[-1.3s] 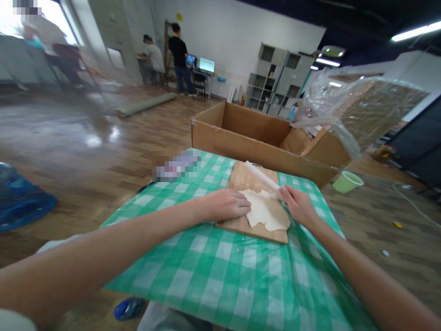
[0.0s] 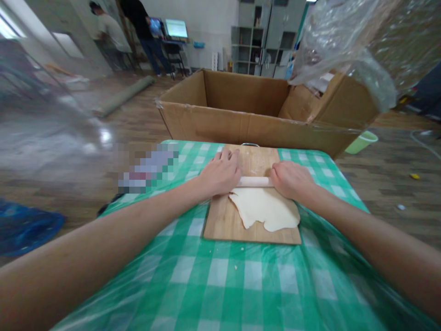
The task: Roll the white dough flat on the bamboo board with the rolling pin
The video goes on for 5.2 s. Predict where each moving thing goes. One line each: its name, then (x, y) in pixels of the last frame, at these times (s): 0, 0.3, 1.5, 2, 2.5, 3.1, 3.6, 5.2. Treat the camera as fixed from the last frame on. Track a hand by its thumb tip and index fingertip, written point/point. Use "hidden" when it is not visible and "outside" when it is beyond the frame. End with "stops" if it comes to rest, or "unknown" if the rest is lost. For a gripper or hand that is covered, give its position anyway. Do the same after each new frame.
white rolling pin: (252, 182) (253, 179) (257, 181) (261, 199) (257, 187) (260, 172) (260, 179) (265, 178)
left hand: (238, 168)/(240, 155) (237, 167)/(236, 166) (248, 172)/(238, 154) (256, 214)/(241, 180) (250, 175)/(252, 163) (254, 157)/(253, 150) (253, 171)/(255, 162) (248, 172)/(252, 167)
right hand: (272, 171)/(275, 178) (272, 165)/(275, 169) (270, 173)/(274, 166) (275, 218)/(283, 186) (273, 195)/(274, 173) (276, 161)/(269, 155) (276, 177)/(274, 165) (284, 177)/(282, 172)

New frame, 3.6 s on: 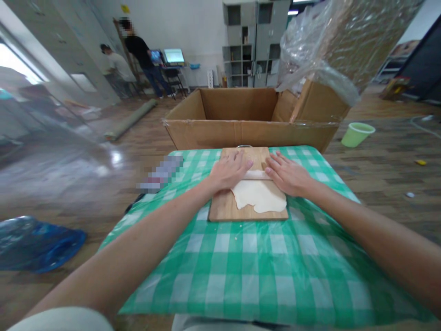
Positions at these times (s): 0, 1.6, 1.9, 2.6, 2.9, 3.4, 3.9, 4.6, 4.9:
white rolling pin: (254, 175) (260, 174) (261, 178) (259, 194) (261, 184) (261, 171) (263, 173) (261, 193) (254, 195)
left hand: (247, 168)/(249, 161) (244, 171)/(248, 167) (249, 177)/(252, 171) (256, 227)/(259, 188) (260, 193)/(256, 172) (255, 170)/(257, 164) (263, 168)/(254, 155) (254, 212)/(252, 181) (249, 225)/(251, 192)
right hand: (267, 171)/(266, 162) (273, 170)/(273, 167) (273, 172)/(274, 171) (280, 229)/(283, 189) (273, 186)/(276, 175) (265, 160)/(267, 152) (269, 166)/(271, 156) (263, 238)/(275, 194) (276, 219)/(274, 201)

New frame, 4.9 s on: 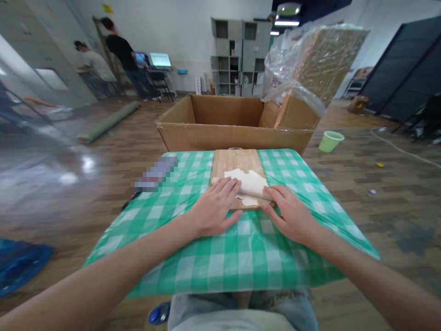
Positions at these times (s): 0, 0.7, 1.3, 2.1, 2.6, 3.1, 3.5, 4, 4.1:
white rolling pin: (245, 188) (258, 142) (256, 152) (262, 144) (265, 148) (252, 158) (243, 175) (243, 190) (243, 191)
flat sheet of white dough: (247, 186) (249, 191) (250, 189) (251, 184) (246, 179) (233, 182) stops
left hand: (242, 214)/(242, 186) (236, 176)/(233, 170) (240, 172)/(239, 175) (242, 178)/(242, 179) (237, 177)/(240, 171) (233, 166)/(231, 164) (225, 172)/(228, 156) (241, 173)/(240, 167) (243, 177)/(240, 169)
right hand: (264, 206)/(262, 193) (258, 165)/(261, 166) (255, 171)/(259, 172) (255, 165)/(260, 168) (256, 169)/(262, 172) (255, 172)/(266, 184) (259, 171)/(267, 187) (255, 180)/(262, 189) (255, 182)/(261, 190)

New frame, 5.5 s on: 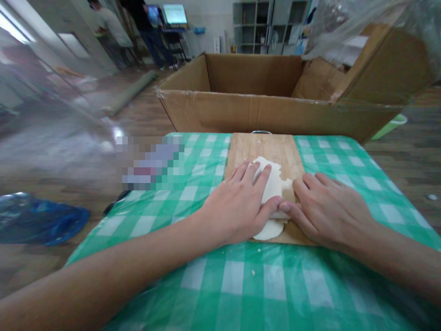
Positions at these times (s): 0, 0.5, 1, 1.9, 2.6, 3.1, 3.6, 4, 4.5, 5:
white rolling pin: (277, 212) (269, 187) (256, 180) (270, 201) (271, 175) (275, 208) (269, 202) (270, 171) (266, 162) (262, 150)
left hand: (281, 201)/(272, 170) (266, 166)/(264, 147) (257, 157)/(256, 157) (271, 190)/(257, 179) (267, 165)/(265, 160) (279, 235)/(257, 186) (282, 224)/(260, 178) (268, 155)/(254, 146) (262, 146)/(255, 143) (261, 128)/(252, 125)
right hand: (280, 205)/(298, 200) (269, 167)/(280, 164) (265, 157)/(262, 153) (287, 194)/(281, 174) (281, 168)/(276, 160) (278, 232)/(290, 191) (287, 207)/(287, 177) (276, 156)/(282, 149) (271, 147)/(270, 145) (267, 128)/(272, 133)

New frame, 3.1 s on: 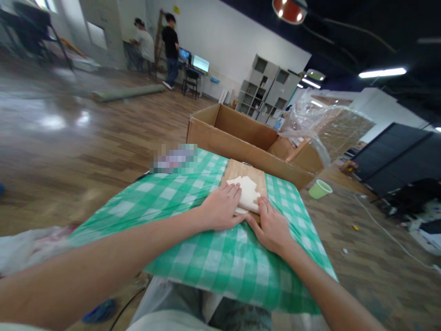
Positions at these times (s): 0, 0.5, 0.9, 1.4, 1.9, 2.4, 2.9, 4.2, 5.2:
white rolling pin: (248, 205) (246, 202) (248, 188) (246, 183) (245, 176) (247, 181) (245, 191) (246, 172) (244, 177)
left hand: (248, 217)/(241, 191) (251, 210)/(243, 187) (250, 177)/(243, 171) (247, 172)/(243, 170) (249, 163)/(243, 160) (249, 173)/(243, 171) (249, 184)/(243, 176) (242, 158)/(241, 155) (244, 172)/(238, 172)
right hand: (248, 218)/(257, 200) (255, 204)/(257, 193) (254, 179)/(257, 178) (252, 175)/(250, 175) (252, 164)/(253, 168) (250, 176)/(249, 175) (249, 185)/(249, 178) (253, 152)/(249, 163) (247, 172)/(244, 172)

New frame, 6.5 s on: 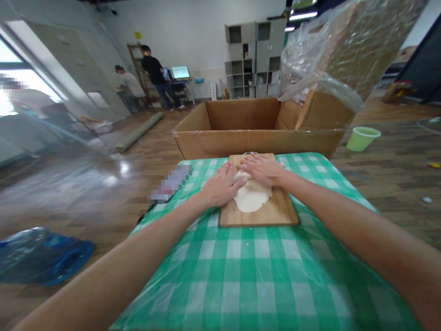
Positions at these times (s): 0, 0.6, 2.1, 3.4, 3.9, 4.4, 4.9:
white rolling pin: (244, 175) (241, 168) (266, 178) (287, 152) (294, 148) (291, 150) (289, 151)
flat sheet of white dough: (251, 191) (251, 191) (251, 191) (247, 156) (264, 187) (266, 189) (252, 192)
left hand: (245, 179)/(236, 165) (232, 167)/(235, 162) (289, 213)/(274, 185) (242, 149)/(244, 154) (250, 168)/(248, 165) (252, 185)/(243, 181) (242, 181)/(243, 176)
right hand: (243, 170)/(239, 166) (234, 152)/(232, 151) (277, 177)/(273, 169) (302, 168)/(304, 168) (303, 166)/(306, 168) (300, 168)/(304, 172) (298, 170)/(304, 175)

